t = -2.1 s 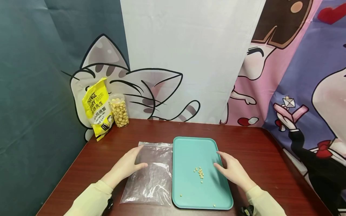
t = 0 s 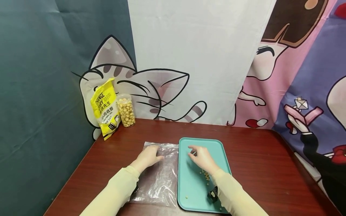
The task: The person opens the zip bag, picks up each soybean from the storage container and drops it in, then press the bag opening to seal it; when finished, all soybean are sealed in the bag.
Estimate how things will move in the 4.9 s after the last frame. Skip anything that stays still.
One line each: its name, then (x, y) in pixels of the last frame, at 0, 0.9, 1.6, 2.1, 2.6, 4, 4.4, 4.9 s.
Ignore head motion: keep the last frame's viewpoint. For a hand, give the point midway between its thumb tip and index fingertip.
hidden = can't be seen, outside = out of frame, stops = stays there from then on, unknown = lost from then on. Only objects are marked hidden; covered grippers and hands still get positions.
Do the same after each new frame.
clear plastic zip bag: (156, 175) (156, 175) (157, 175) (157, 174) (157, 174) (153, 179) (150, 185) (149, 185)
left hand: (161, 154) (160, 147) (161, 146) (160, 148) (160, 147) (155, 149) (161, 153) (166, 156)
right hand: (188, 151) (180, 147) (173, 147) (172, 147) (171, 147) (174, 148) (169, 156) (170, 161)

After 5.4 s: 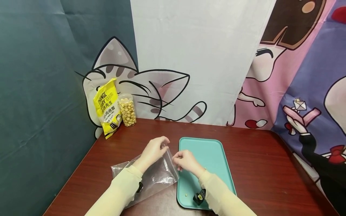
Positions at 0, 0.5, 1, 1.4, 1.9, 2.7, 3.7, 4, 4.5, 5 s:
clear plastic zip bag: (147, 176) (148, 170) (147, 168) (146, 167) (146, 167) (151, 165) (158, 163) (158, 165) (155, 162) (152, 159)
left hand: (168, 147) (171, 159) (170, 162) (169, 165) (170, 165) (162, 164) (155, 161) (152, 162) (156, 160) (163, 162)
right hand: (173, 162) (171, 163) (172, 165) (171, 165) (174, 166) (183, 166) (189, 168) (190, 168) (187, 170) (182, 171)

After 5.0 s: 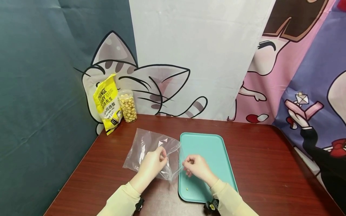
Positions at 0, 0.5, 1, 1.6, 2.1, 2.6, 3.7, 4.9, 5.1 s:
clear plastic zip bag: (154, 155) (152, 160) stops
soybean: hidden hidden hidden hidden (208, 177) (207, 176) (183, 168) hidden hidden
right hand: (183, 167) (183, 166) (184, 165) (203, 166) (209, 179) (207, 179) (182, 171) (187, 175) (189, 185)

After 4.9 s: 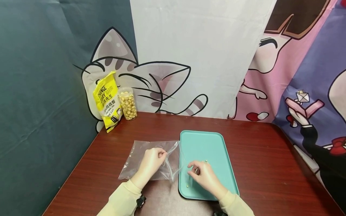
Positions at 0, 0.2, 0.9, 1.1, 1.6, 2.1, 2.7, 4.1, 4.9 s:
soybean: (188, 186) (188, 186) (187, 186) (187, 187) (187, 171) (183, 170) hidden hidden hidden
right hand: (188, 173) (189, 183) (187, 189) (187, 189) (186, 174) (183, 171) (186, 170) (215, 193) (222, 199)

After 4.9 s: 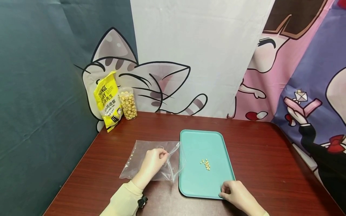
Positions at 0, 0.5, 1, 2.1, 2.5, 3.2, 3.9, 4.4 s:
soybean: (220, 194) (221, 192) (217, 188) (186, 171) (182, 170) hidden hidden hidden
right hand: (222, 197) (223, 196) (219, 192) (186, 174) (182, 173) (195, 170) (211, 168) (209, 168)

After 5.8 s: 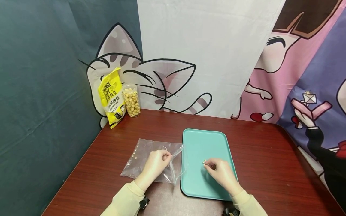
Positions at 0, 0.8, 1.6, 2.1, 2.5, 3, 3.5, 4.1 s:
soybean: (204, 164) (184, 168) hidden hidden hidden hidden hidden hidden
soybean: hidden hidden hidden hidden (211, 169) (210, 169) (210, 168) (201, 164)
right hand: (204, 168) (183, 171) (192, 170) (209, 171) (211, 172) (211, 171) (211, 171) (201, 167)

